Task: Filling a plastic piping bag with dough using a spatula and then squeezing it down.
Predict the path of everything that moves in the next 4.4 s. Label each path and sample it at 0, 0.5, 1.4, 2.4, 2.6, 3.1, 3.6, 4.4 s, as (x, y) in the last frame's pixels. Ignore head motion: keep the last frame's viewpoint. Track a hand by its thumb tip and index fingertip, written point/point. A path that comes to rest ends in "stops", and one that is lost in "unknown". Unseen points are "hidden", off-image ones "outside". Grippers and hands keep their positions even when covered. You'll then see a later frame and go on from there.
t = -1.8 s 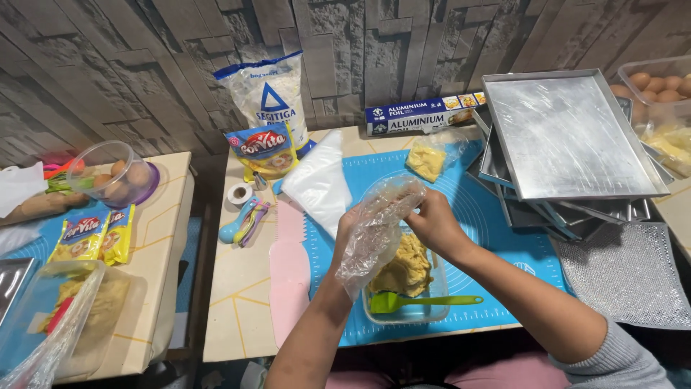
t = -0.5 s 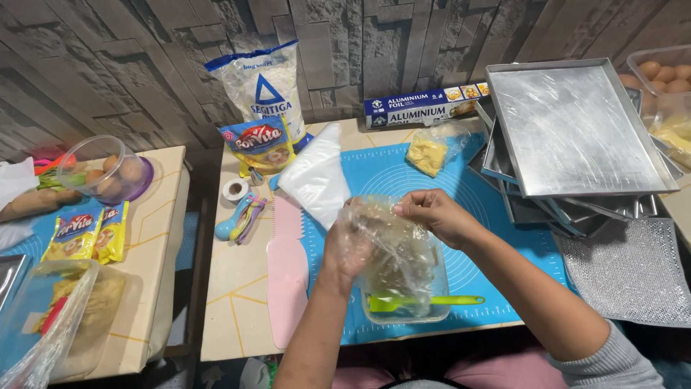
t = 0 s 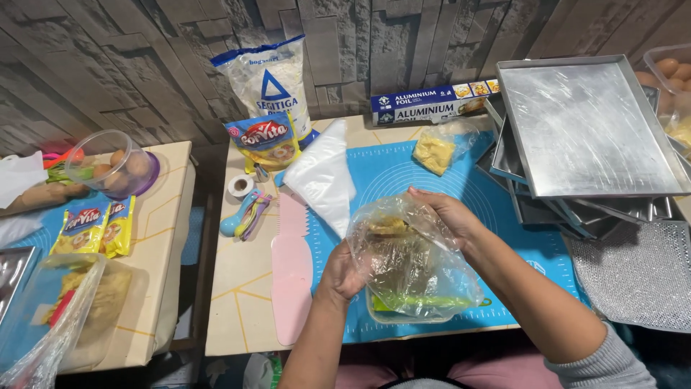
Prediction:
clear plastic piping bag: (405, 249) (396, 254) (393, 213) stops
green silicone spatula: (421, 303) (421, 303) (429, 286) (405, 274) (406, 278) (413, 306) (424, 287) (424, 291)
left hand: (364, 227)/(376, 225) (370, 219)/(389, 215) (357, 190)/(373, 183) (354, 179)/(371, 182) (357, 178)/(372, 181) (351, 187)/(365, 182) stops
right hand: (413, 189)/(407, 195) (426, 199)/(424, 203) (484, 318)/(470, 304) (427, 272)/(429, 275) (426, 282)/(425, 285) (454, 311)/(432, 306) (477, 293)/(467, 287) (492, 299)/(465, 295)

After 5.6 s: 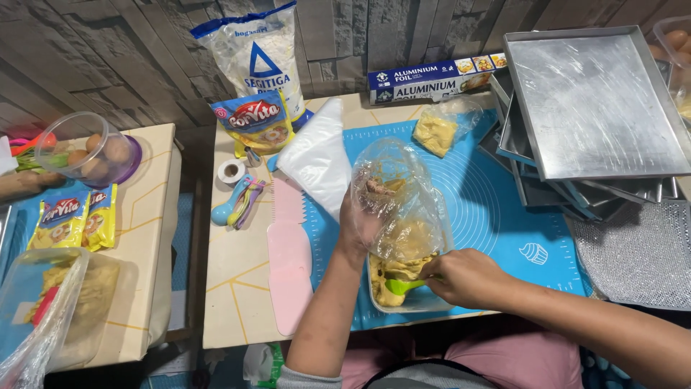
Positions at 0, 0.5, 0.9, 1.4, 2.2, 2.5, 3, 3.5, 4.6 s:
clear plastic piping bag: (395, 198) (395, 197) (394, 197) (392, 197) (396, 195) (385, 185) (390, 193) (399, 195) (408, 206)
green silicone spatula: (415, 284) (418, 282) (420, 275) (412, 273) (429, 249) (427, 248) (401, 261) (417, 295) (416, 279)
left hand: (360, 167)/(376, 167) (360, 167)/(375, 169) (355, 170)/(375, 172) (355, 184)/(368, 170) (359, 171)/(374, 173) (353, 158)/(367, 155) (360, 166)/(365, 165) (365, 168)/(368, 163) (370, 172)/(380, 177)
right hand: (429, 280)/(428, 282) (434, 277)/(427, 279) (441, 275)/(435, 279) (455, 278)/(433, 278) (446, 249)/(444, 245) (444, 250)/(441, 244) (427, 262)/(419, 263) (452, 293)/(453, 304) (424, 278)/(425, 279)

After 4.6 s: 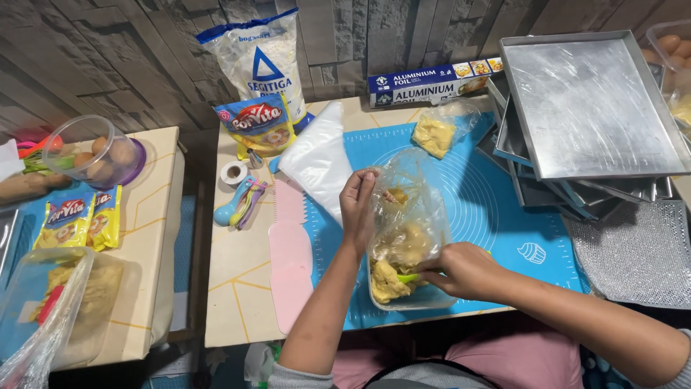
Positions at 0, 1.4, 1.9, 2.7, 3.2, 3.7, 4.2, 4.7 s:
clear plastic piping bag: (406, 205) (395, 204) (392, 201) stops
green silicone spatula: (415, 278) (508, 193) (415, 182) (431, 174) (445, 260) (418, 275) (406, 276) (404, 280)
left hand: (369, 173)/(378, 177) (380, 171)/(385, 172) (362, 171)/(369, 172) (353, 177)/(359, 179) (350, 172)/(355, 179) stops
right hand: (422, 276)/(423, 277) (540, 211)/(522, 195) (431, 192)/(430, 186) (461, 179)/(451, 175) (488, 264)/(472, 266) (456, 285)/(437, 285) (424, 279)/(422, 277) (421, 276)/(431, 277)

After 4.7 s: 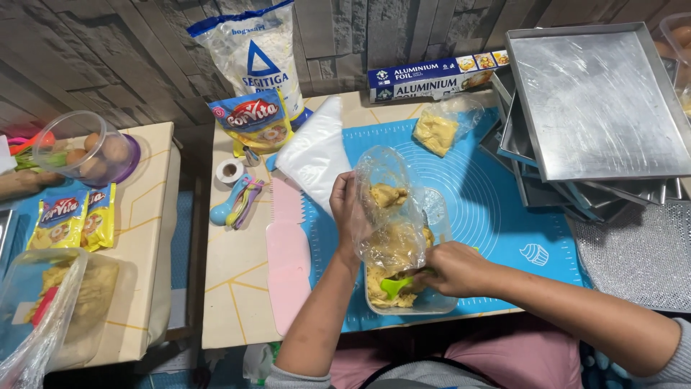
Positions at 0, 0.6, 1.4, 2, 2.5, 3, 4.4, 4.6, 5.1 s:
clear plastic piping bag: (389, 205) (379, 203) (376, 201) (380, 203) (376, 207) (380, 208) (377, 199) stops
green silicone spatula: (405, 283) (400, 281) (440, 278) (483, 201) (378, 211) (376, 211) (421, 279) (466, 326) (466, 326)
left hand: (352, 171)/(359, 180) (349, 173)/(354, 179) (348, 169)/(352, 178) (351, 176)/(355, 175) (360, 172)/(363, 179) (353, 176)/(360, 179) (349, 182)/(351, 181) (352, 181)/(355, 177) (368, 185)/(365, 185)
right hand: (422, 279)/(432, 280) (418, 277)/(419, 276) (462, 272)/(454, 278) (508, 188)/(496, 181) (438, 183)/(439, 176) (413, 192)/(413, 193) (458, 287)/(448, 287) (445, 223)/(440, 209) (411, 167)/(416, 174)

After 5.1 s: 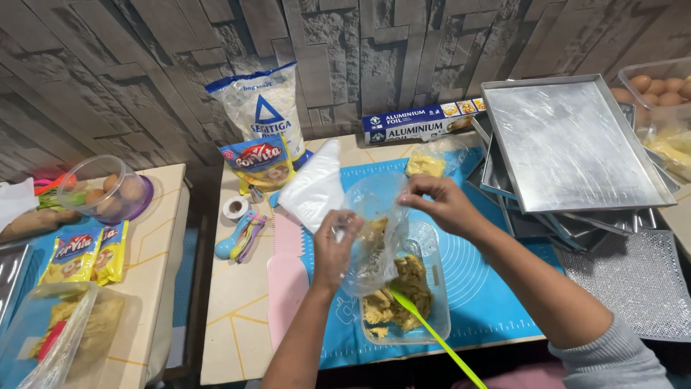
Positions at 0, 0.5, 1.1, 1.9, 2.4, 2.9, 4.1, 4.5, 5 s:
clear plastic piping bag: (374, 231) (383, 203) (414, 192) (409, 207) (397, 226) (412, 303) (392, 281) (376, 265) (380, 266)
green silicone spatula: (430, 330) (430, 330) (430, 330) (430, 330) (430, 330) (430, 330) (433, 310) (524, 301) (416, 313)
left hand: (360, 217)/(357, 217) (401, 246)/(393, 204) (401, 204)/(378, 177) (385, 206)/(379, 213) (364, 250)/(393, 260) (370, 215)/(390, 222) (332, 215)/(350, 212) (306, 221)/(324, 216) (318, 223)/(332, 220)
right hand: (398, 201)/(403, 207) (423, 170)/(411, 190) (401, 205)/(399, 202) (415, 211)/(416, 210) (401, 224)/(402, 222) (459, 280)/(440, 251) (487, 356)/(458, 333) (575, 347)/(556, 323) (461, 333)/(431, 313)

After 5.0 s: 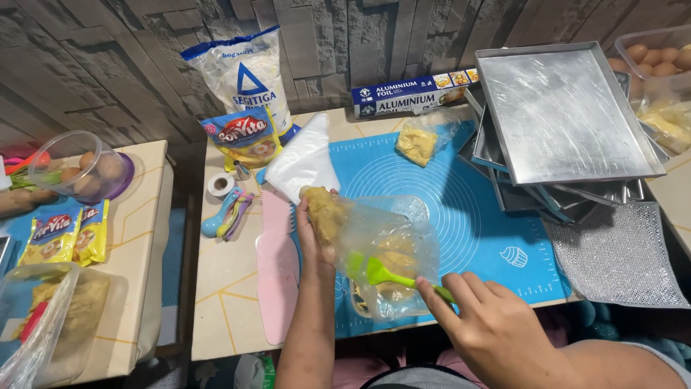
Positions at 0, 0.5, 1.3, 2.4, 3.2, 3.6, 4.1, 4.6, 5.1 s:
clear plastic piping bag: (370, 238) (368, 249) (374, 236) (449, 260) (437, 242) (429, 246) (451, 264) (444, 271) (434, 290)
green silicone spatula: (406, 281) (393, 265) (403, 248) (473, 239) (439, 235) (411, 242) (502, 264) (473, 291) (475, 284)
left hand: (307, 196)/(322, 193) (312, 194)/(343, 191) (332, 207)/(326, 193) (370, 221)/(389, 213) (393, 214)/(413, 213) (390, 273)/(381, 247) (403, 261)/(405, 264) (385, 266)/(389, 270) (409, 290)/(406, 279)
right hand: (450, 299)/(421, 281) (426, 286)/(412, 271) (438, 274)/(428, 259) (560, 263)/(540, 247) (507, 261)/(500, 245) (474, 267)/(463, 254) (596, 311)/(573, 285) (501, 324)/(499, 317) (495, 326)/(497, 312)

